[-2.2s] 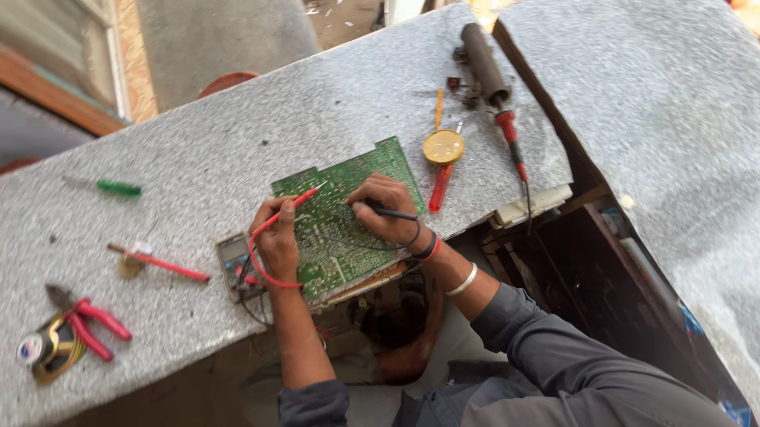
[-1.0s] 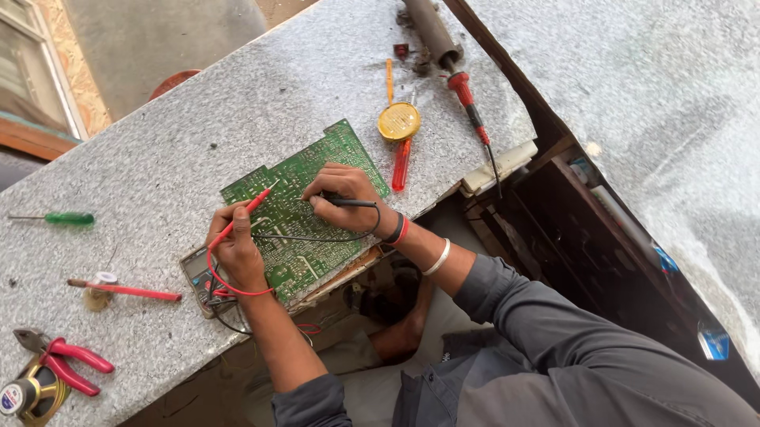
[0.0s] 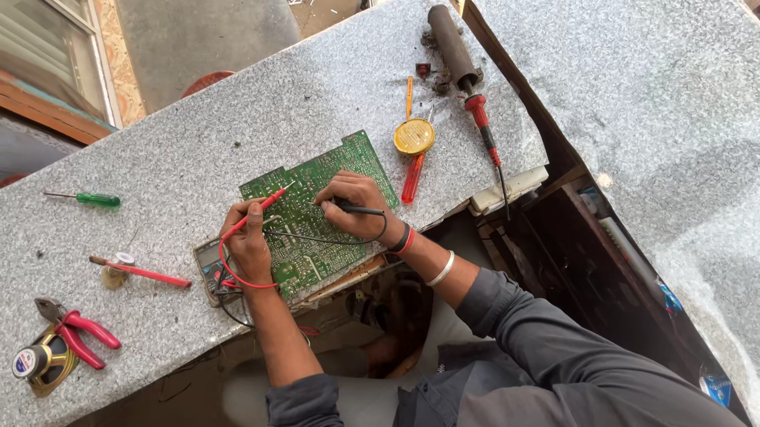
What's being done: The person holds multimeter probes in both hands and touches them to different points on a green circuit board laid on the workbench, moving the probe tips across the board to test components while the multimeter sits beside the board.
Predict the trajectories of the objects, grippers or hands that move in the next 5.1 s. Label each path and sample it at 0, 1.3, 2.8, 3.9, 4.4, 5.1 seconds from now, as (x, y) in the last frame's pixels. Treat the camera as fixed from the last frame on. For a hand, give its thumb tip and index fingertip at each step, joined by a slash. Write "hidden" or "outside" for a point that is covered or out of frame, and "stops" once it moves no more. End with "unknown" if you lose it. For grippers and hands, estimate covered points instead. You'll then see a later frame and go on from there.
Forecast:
black multimeter probe: (354, 209) (336, 205) (348, 192) (341, 197) (352, 187) (349, 194)
left hand: (255, 204)/(262, 203) (250, 201)/(259, 201) (251, 190)/(263, 190) (251, 199)/(262, 198) (251, 188)/(264, 189) (251, 196)/(263, 195)
right hand: (327, 206)/(322, 203) (310, 197)/(305, 195) (320, 186)/(315, 185) (315, 188)/(310, 188) (322, 179)/(317, 178) (319, 187)/(315, 187)

